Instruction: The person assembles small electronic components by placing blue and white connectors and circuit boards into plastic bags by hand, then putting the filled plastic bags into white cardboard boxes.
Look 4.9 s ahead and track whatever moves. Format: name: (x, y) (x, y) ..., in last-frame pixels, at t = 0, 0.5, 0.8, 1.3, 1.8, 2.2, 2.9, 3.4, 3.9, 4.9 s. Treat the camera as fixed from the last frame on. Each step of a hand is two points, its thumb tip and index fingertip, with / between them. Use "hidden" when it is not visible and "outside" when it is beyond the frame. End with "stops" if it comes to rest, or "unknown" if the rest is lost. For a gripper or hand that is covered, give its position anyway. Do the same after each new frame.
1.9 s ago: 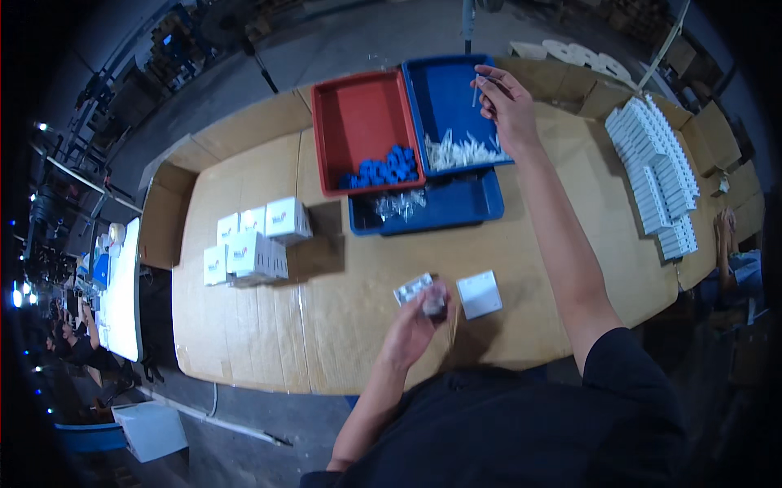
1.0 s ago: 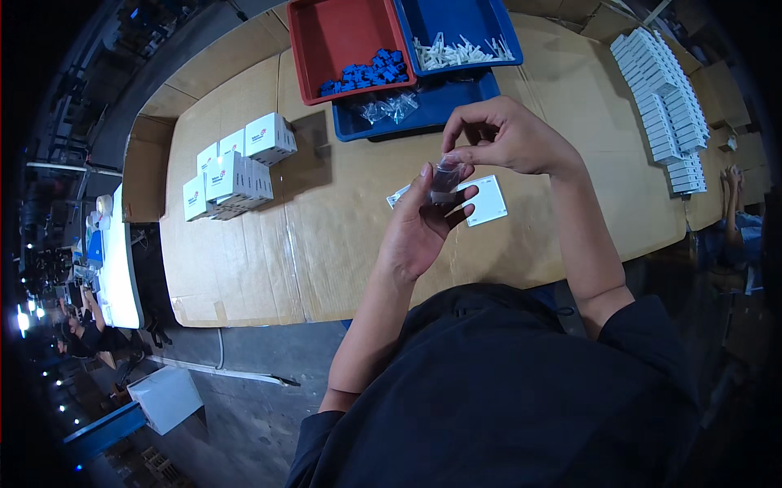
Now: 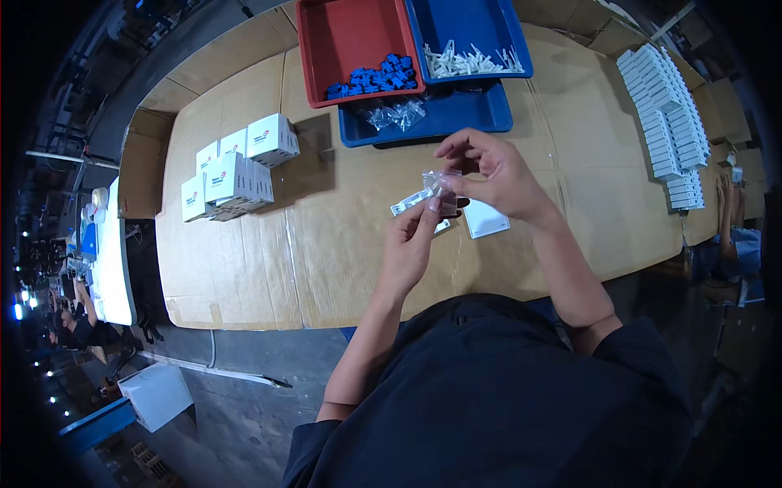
small clear plastic bag of parts: (439, 190) (428, 202) (426, 207) (431, 212) (429, 214) (434, 215) (429, 215) (425, 215) stops
left hand: (436, 204)/(451, 197) (415, 199)/(415, 193) (413, 203)/(412, 200) (423, 207)/(419, 205) (423, 211)/(419, 207) (426, 214)/(421, 209) (422, 214)/(416, 212) (416, 211)/(411, 210) (401, 211)/(412, 210) (412, 218)/(407, 207)
right hand: (443, 188)/(436, 170) (438, 195)/(432, 172) (437, 196)/(432, 189) (438, 203)/(434, 197) (438, 205)/(433, 200) (440, 209)/(438, 207) (439, 206)/(435, 200) (430, 206)/(425, 204) (432, 217)/(427, 211) (422, 227)/(411, 202)

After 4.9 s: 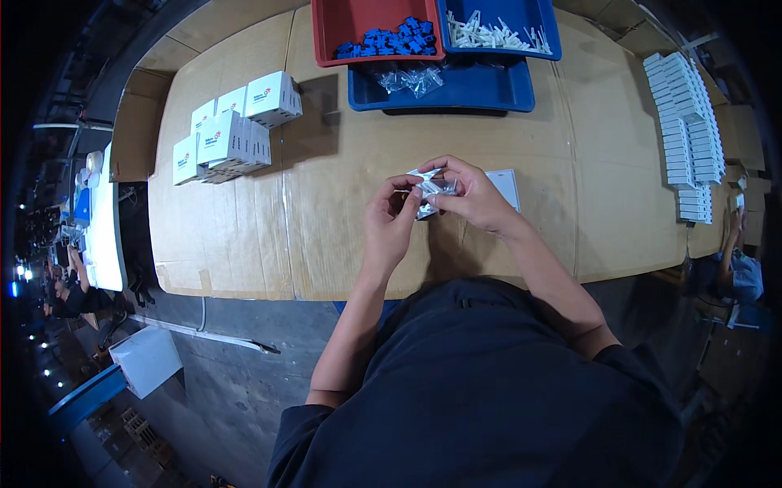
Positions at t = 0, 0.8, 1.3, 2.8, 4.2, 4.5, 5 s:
small blue connector: hidden hidden hidden hidden (440, 60) (467, 135) (434, 166)
left hand: (420, 192)/(416, 179) (417, 199)/(414, 184) (417, 197)/(415, 188) (429, 215)/(422, 200) (436, 216)/(410, 180) (432, 211)/(405, 172) (436, 214)/(402, 170)
right hand: (430, 203)/(421, 175) (440, 180)/(429, 165) (447, 185)/(443, 175) (453, 198)/(450, 192) (450, 70)/(457, 64) (473, 136)/(469, 127) (433, 174)/(431, 158)

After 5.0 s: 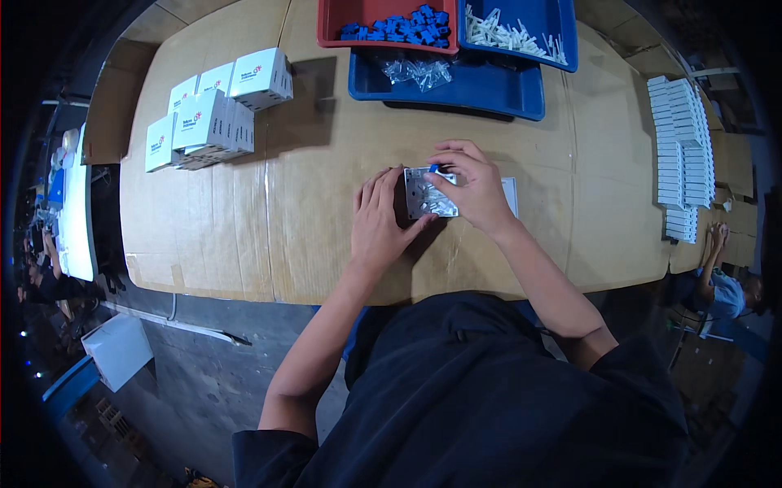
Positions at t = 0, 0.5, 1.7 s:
small clear plastic bag of parts: (436, 198) (419, 206) (434, 189)
right hand: (433, 176)/(432, 159) (420, 189)/(414, 169) (506, 231)/(504, 188)

